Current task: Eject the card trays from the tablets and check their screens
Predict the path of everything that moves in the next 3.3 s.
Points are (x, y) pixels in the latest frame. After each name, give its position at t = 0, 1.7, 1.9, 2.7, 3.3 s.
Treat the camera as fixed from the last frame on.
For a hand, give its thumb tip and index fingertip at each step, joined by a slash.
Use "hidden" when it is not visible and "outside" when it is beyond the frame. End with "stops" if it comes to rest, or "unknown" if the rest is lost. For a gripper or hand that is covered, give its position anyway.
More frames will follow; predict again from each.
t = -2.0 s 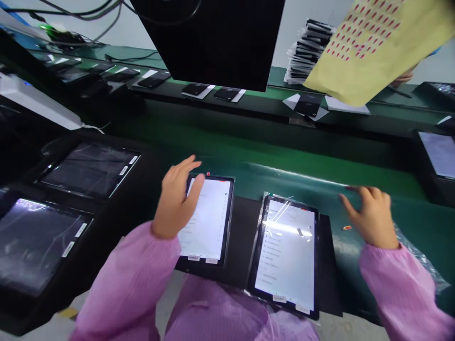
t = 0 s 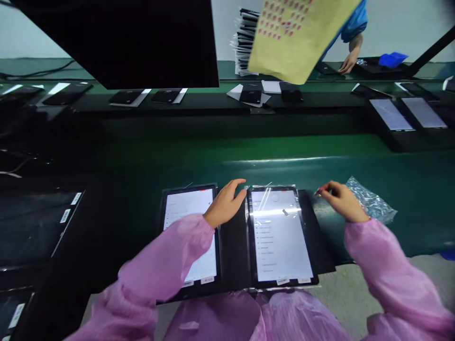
film-covered tablet with barcode labels: (280, 236) (306, 247) (307, 245) (303, 244) (301, 242)
small red card: (317, 193) hidden (334, 191) hidden hidden
left hand: (244, 191)/(245, 181) (314, 209)/(312, 211) (308, 207)/(306, 210) (304, 204)/(298, 209) (298, 199)/(290, 206)

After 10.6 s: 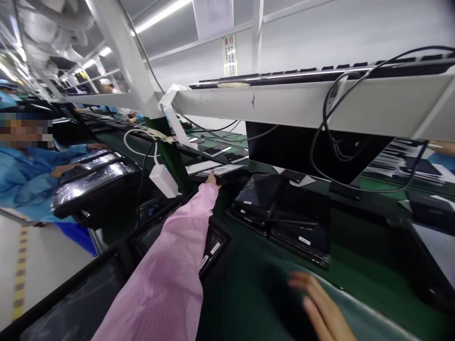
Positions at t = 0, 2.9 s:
left hand: (215, 169)/(216, 172) outside

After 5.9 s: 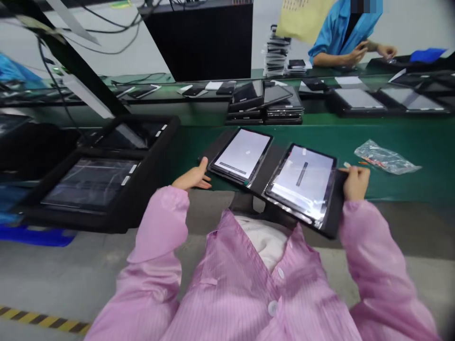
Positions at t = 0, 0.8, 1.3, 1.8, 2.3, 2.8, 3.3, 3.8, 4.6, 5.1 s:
black foam tray: (269, 170) (268, 170) (270, 174) (262, 164) (263, 161) stops
film-covered tablet with lit screen: (242, 155) (286, 149) (288, 158) (297, 159) stops
lit tablet with small stickers: (302, 183) (257, 203) (251, 203) (230, 160) stops
small white and gold SIM card: (346, 166) (319, 243) (313, 139) (339, 158) (297, 119) (308, 126) (322, 193) (318, 157) (330, 190) (324, 162)
left hand: (208, 155)/(212, 171) (274, 106)/(268, 115) (213, 199)/(202, 190) (211, 135)/(204, 142) (227, 120)/(231, 131) (223, 143)/(222, 145) (224, 150)/(228, 148) (231, 151)/(234, 148) stops
right hand: (349, 161)/(351, 161) (327, 237)/(323, 236) (315, 134)/(317, 139) (345, 157)/(348, 165) (300, 116)/(303, 123) (311, 123)/(315, 128) (330, 193)/(322, 192) (326, 156)/(320, 154) (338, 190)/(331, 186) (332, 163)/(329, 162)

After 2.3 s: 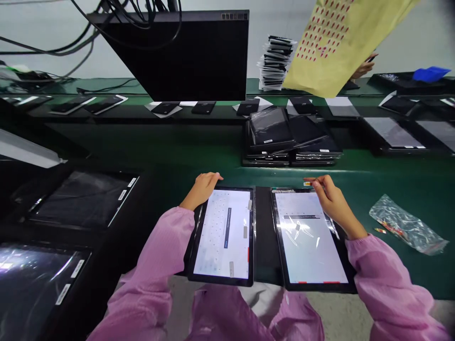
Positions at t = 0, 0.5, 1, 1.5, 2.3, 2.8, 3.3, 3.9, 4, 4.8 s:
small white and gold SIM card: (308, 182) (324, 200) (347, 309) (339, 248) (356, 300) (346, 254) (322, 240) (345, 287) (343, 288) (339, 286)
left hand: (218, 173)/(224, 180) (214, 219)/(212, 216) (215, 226)/(220, 222) (225, 232)/(229, 227) (225, 230)/(229, 226) (227, 231)/(230, 226) (229, 231)/(233, 225) (228, 235)/(230, 228) (227, 235)/(229, 229) (249, 214)/(242, 197)
right hand: (313, 182)/(315, 187) (330, 200)/(333, 203) (358, 312)/(347, 308) (350, 248)/(341, 245) (366, 299)/(357, 295) (358, 258)/(354, 259) (331, 240)/(324, 239) (355, 288)/(344, 285) (355, 287)/(345, 287) (352, 286)/(342, 284)

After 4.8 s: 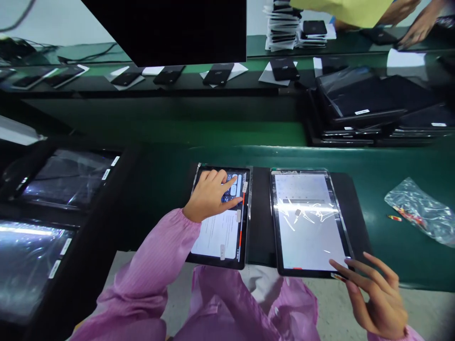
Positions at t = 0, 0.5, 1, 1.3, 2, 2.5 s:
lit tablet with small stickers: (220, 216) (220, 216) (214, 215) (206, 212) (204, 213) (198, 211)
small white and gold SIM card: (337, 277) (322, 236) (236, 148) (229, 146) (215, 155) (199, 162)
left hand: (242, 197)/(237, 178) (217, 160)/(223, 157) (212, 162)/(221, 168) (197, 162)/(211, 168) (194, 173)/(202, 175) (196, 164)/(191, 164)
right hand: (351, 278)/(340, 276) (332, 241)/(329, 242) (237, 144)/(241, 149) (230, 138)/(238, 148) (217, 150)/(223, 156) (200, 153)/(206, 161)

